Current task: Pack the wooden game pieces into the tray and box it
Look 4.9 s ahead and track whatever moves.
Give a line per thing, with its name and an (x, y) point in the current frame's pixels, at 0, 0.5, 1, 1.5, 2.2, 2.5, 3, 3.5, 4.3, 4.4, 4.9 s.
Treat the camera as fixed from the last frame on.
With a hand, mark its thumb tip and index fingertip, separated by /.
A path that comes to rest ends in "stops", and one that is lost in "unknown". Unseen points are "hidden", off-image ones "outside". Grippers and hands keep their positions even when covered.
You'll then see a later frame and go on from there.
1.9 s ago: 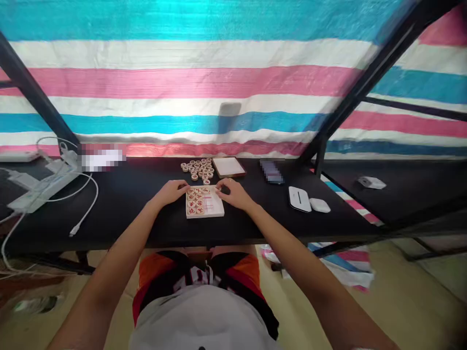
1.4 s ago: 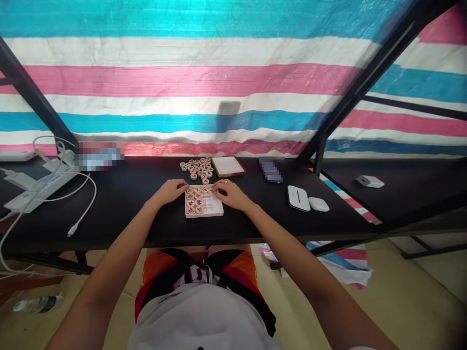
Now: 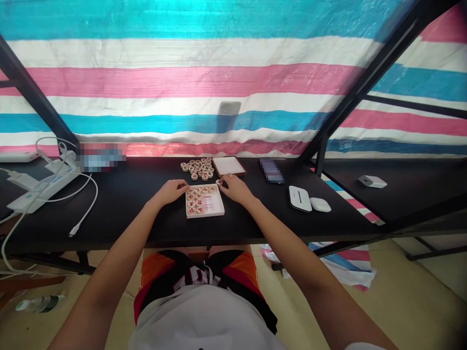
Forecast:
round wooden chess piece: (220, 183) (211, 187) (207, 191) stops
round wooden chess piece: (205, 177) (205, 177) (205, 177) (204, 176) (215, 182) (211, 187) (211, 187) (211, 191) stops
round wooden chess piece: hidden hidden hidden hidden (201, 173) (201, 173) (201, 173) (201, 173) (205, 175) (207, 176) (214, 178)
right hand: (219, 185)/(218, 183) (212, 191)/(210, 188) (209, 192)/(206, 192) (213, 187)/(202, 179) (217, 185)/(215, 183) (213, 196)/(214, 197) (212, 198)/(211, 196) (216, 183)/(212, 183) (210, 181)/(202, 175) (211, 179)/(205, 178) (214, 181)/(213, 182)

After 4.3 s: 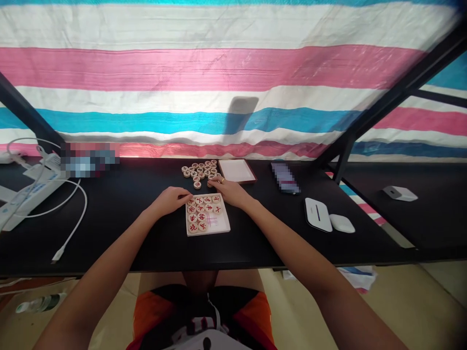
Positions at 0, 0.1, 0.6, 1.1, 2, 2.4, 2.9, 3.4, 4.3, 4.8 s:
round wooden chess piece: (210, 183) (213, 185) (221, 188) (223, 191) (211, 210) (213, 216) stops
left hand: (192, 196)/(192, 200) (192, 196)/(192, 199) (192, 196)/(192, 200) (191, 197)/(192, 200) (192, 197)/(192, 199) (192, 196)/(192, 199) (192, 196)/(192, 199) (192, 196)/(192, 199) (185, 189)/(194, 183) (183, 190)/(191, 185)
right hand: (216, 190)/(207, 183) (217, 188)/(211, 186) (221, 191)/(219, 192) (222, 194)/(221, 194) (212, 219)/(207, 208) (219, 215)/(208, 195) (217, 218)/(207, 197) (213, 215)/(206, 196) (217, 207)/(207, 197) (214, 204)/(206, 196)

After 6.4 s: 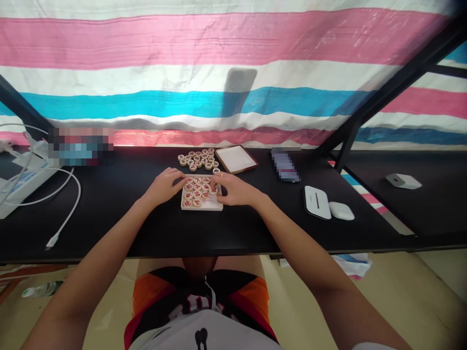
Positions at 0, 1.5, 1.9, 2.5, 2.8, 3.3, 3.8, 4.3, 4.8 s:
round wooden chess piece: (193, 166) (193, 167) (181, 172) (183, 172) (203, 182) (208, 190) (208, 198) stops
left hand: (188, 180)/(186, 182) (180, 172)/(192, 167) (180, 177)/(185, 173) (184, 174)/(185, 168) (202, 186)/(196, 184) (200, 184)/(196, 186) (189, 177)/(189, 176) stops
right hand: (219, 197)/(214, 193) (211, 184)/(206, 181) (218, 180)/(210, 179) (212, 181)/(207, 177) (211, 186)/(204, 176) (209, 195)/(205, 190) (211, 201)/(209, 203) (206, 201)/(204, 202) (217, 176)/(209, 176)

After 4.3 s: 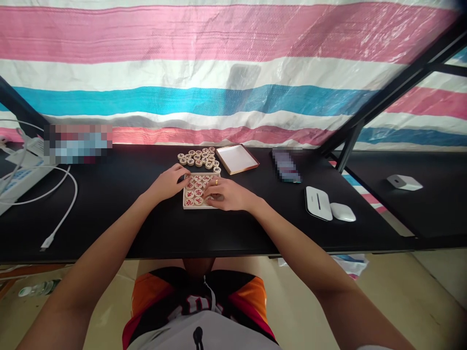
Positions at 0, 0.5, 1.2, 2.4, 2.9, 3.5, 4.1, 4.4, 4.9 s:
round wooden chess piece: hidden (191, 162) (191, 162) (187, 162) (216, 198) stops
round wooden chess piece: hidden hidden hidden hidden hidden hidden (223, 173) (219, 172) (215, 179)
left hand: (189, 179)/(190, 176) (190, 178)/(191, 174) (190, 168)/(195, 164) (191, 168)/(190, 167) (217, 203)/(219, 207) (194, 171)/(196, 169) (190, 173)/(190, 177) stops
right hand: (206, 201)/(204, 202) (218, 176)/(209, 175) (223, 178)/(211, 173) (222, 177)/(211, 173) (222, 178)/(211, 172) (223, 177)/(213, 172) (222, 177)/(219, 176) (218, 175)/(218, 172) (216, 181)/(215, 178)

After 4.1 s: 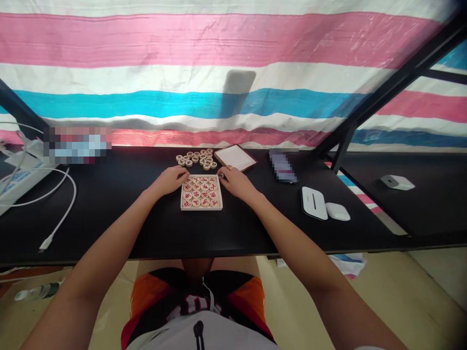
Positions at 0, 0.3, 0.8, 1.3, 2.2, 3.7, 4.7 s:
round wooden chess piece: (221, 175) (217, 173) (213, 180) (214, 178) (213, 178) (214, 178) (206, 178)
round wooden chess piece: (182, 161) (182, 161) (182, 161) (182, 161) (182, 161) (181, 166) (196, 177)
left hand: (189, 174)/(189, 178) (189, 174)/(189, 179) (189, 174)/(190, 178) (189, 174)/(190, 178) (189, 174)/(190, 178) (183, 169)/(181, 166) (199, 179)/(202, 174)
right hand: (220, 178)/(217, 177) (216, 177)/(215, 173) (214, 183)/(213, 179) (211, 182)/(208, 175) stops

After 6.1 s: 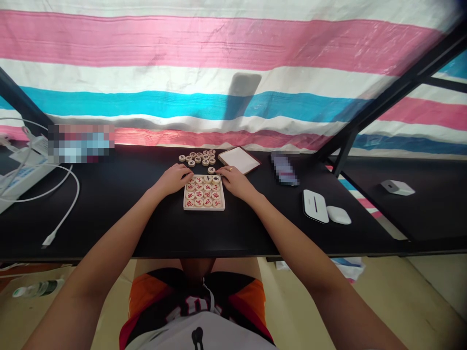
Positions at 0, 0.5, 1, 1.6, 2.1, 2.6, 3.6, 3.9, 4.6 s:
round wooden chess piece: hidden (221, 175) (213, 178) (207, 181) stops
round wooden chess piece: (212, 170) (212, 170) (212, 170) (212, 170) (212, 170) (212, 170) (216, 170) (222, 172) (219, 175)
left hand: (193, 175)/(193, 177) (192, 175)/(193, 178) (192, 175)/(193, 178) (193, 175)/(192, 178) (193, 174)/(193, 177) (203, 186)/(203, 179) (202, 181)/(199, 181) (197, 175)/(197, 176) (194, 176)/(195, 178)
right hand: (222, 177)/(213, 173) (222, 176)/(218, 172) (212, 184)/(213, 182) (206, 187)/(207, 185) (206, 186)/(202, 185) (212, 184)/(207, 178) (214, 176)/(209, 174) (222, 173)/(216, 174) (218, 179)/(215, 174)

